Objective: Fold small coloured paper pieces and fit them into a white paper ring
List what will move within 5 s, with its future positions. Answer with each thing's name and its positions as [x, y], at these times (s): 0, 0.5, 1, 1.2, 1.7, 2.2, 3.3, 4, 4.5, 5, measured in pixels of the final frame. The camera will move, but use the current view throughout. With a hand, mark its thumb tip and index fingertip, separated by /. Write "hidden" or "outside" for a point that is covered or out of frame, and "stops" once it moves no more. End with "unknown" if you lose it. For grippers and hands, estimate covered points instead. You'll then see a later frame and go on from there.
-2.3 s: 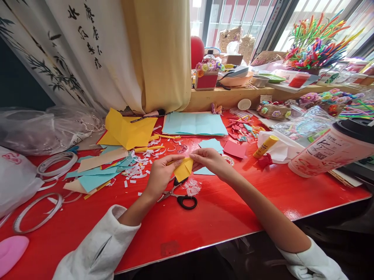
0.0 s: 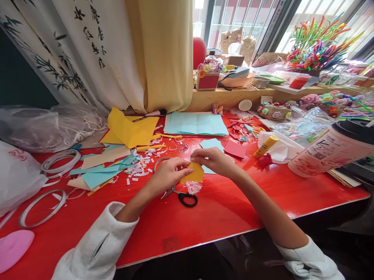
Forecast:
small folded yellow paper: [194, 173] [192, 166] [192, 163] [193, 164] [193, 168] [191, 174] [190, 178] [187, 173] stops
left hand: [193, 169]/[192, 171] [190, 161]/[187, 155] [185, 159]/[188, 152] [184, 160]/[188, 156] [186, 158]/[188, 156] [184, 157]/[184, 164] [186, 161]/[182, 169] [188, 163]/[184, 167] [186, 164]/[186, 169] [184, 166]/[188, 167]
right hand: [192, 159]/[192, 162] [192, 160]/[191, 162] [192, 169]/[188, 168] [193, 170]/[188, 168] [190, 161]/[189, 167] [187, 166]/[189, 174] [185, 173]/[189, 179] [185, 168]/[185, 175] stops

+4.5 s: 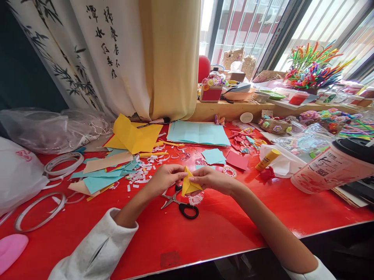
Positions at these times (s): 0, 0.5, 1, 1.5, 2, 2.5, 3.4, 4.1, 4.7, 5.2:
small folded yellow paper: [189, 183] [189, 182] [187, 185] [188, 186] [185, 185] [189, 180] [190, 167] stops
left hand: [190, 174]/[188, 179] [187, 175]/[191, 176] [187, 170]/[186, 175] [187, 170]/[186, 177] [186, 168]/[184, 175] [184, 167]/[186, 165] [187, 172]/[188, 175] [186, 171]/[186, 174] [186, 172]/[184, 173] [187, 171]/[186, 165]
right hand: [188, 179]/[186, 186] [190, 179]/[185, 186] [185, 181]/[184, 187] [192, 188]/[184, 189] [188, 181]/[183, 183] [188, 174]/[190, 178] [192, 178]/[184, 169] [189, 177]/[183, 168] [189, 178]/[183, 173] [187, 179]/[182, 166]

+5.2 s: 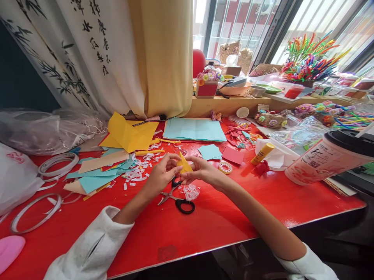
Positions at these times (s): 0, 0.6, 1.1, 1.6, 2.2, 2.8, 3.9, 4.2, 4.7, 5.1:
small folded yellow paper: [185, 165] [182, 163] [183, 160] [181, 165] [176, 164] [181, 158] [178, 160] [178, 162] [180, 160] [180, 160]
left hand: [183, 167]/[181, 161] [179, 162]/[177, 159] [182, 163]/[180, 160] [184, 167]/[179, 173] [181, 163]/[178, 168] [182, 166]/[183, 163] [184, 168]/[183, 172] [184, 170]/[182, 174] [184, 166]/[182, 172] [180, 162]/[181, 169]
right hand: [182, 175]/[178, 162] [191, 161]/[182, 158] [182, 170]/[183, 176] [180, 175]/[182, 179] [193, 161]/[185, 158] [187, 168]/[184, 169] [182, 165]/[181, 167] [181, 166]/[181, 166] [184, 163]/[185, 159] [182, 164]/[183, 165]

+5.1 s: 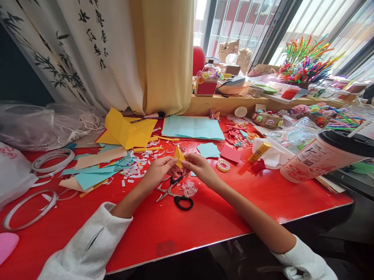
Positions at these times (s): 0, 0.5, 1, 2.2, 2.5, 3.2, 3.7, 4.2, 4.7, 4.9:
small folded yellow paper: [179, 157] [178, 157] [175, 156] [174, 159] [174, 160] [176, 163] [179, 166] stops
left hand: [180, 159]/[180, 167] [179, 161]/[178, 170] [181, 162]/[178, 165] [178, 160]/[177, 164] [177, 160]/[176, 165] [179, 163]/[177, 169] [178, 160]/[176, 162] [178, 164]/[180, 158] stops
right hand: [181, 162]/[181, 162] [181, 160]/[182, 163] [180, 162]/[180, 164] [179, 166]/[180, 170] [178, 167]/[179, 171] [180, 164]/[182, 170] [181, 166]/[180, 167] [183, 166]/[180, 162] [186, 163]/[186, 163] [183, 164]/[185, 165]

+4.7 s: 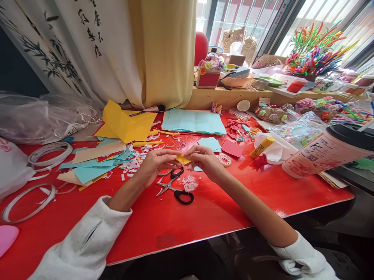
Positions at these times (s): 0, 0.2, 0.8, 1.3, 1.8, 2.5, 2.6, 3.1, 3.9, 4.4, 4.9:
left hand: [178, 157]/[181, 154] [180, 154]/[182, 155] [179, 157]/[180, 161] [174, 150]/[175, 157] [173, 150]/[174, 159] [175, 154]/[175, 161] [176, 154]/[176, 160] [179, 157]/[179, 157] [178, 155]/[178, 154] [178, 155]/[180, 151] [178, 154]/[181, 150]
right hand: [187, 157]/[187, 157] [185, 158]/[186, 159] [180, 162]/[180, 166] [182, 158]/[184, 163] [181, 161]/[182, 167] [182, 159]/[180, 165] [182, 159]/[179, 164] [183, 160]/[182, 166] [188, 155]/[182, 153] stops

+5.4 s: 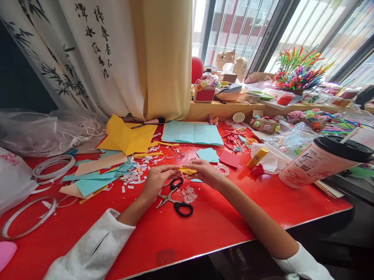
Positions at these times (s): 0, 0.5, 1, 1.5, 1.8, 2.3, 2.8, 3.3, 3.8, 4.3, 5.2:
left hand: [177, 169]/[180, 167] [181, 169]/[181, 175] [180, 168]/[181, 174] [172, 162]/[174, 166] [180, 170]/[179, 177] [178, 166]/[179, 173] [178, 168]/[177, 174] [178, 169]/[178, 173] [178, 166]/[177, 163] [185, 172]/[186, 163] [180, 171]/[183, 167]
right hand: [186, 167]/[185, 169] [183, 170]/[183, 170] [184, 169]/[185, 172] [185, 167]/[187, 171] [183, 171]/[183, 173] [182, 168]/[182, 172] [183, 169]/[183, 173] [182, 172]/[179, 174] [183, 168]/[183, 168] [181, 171]/[185, 173] [187, 169]/[184, 169]

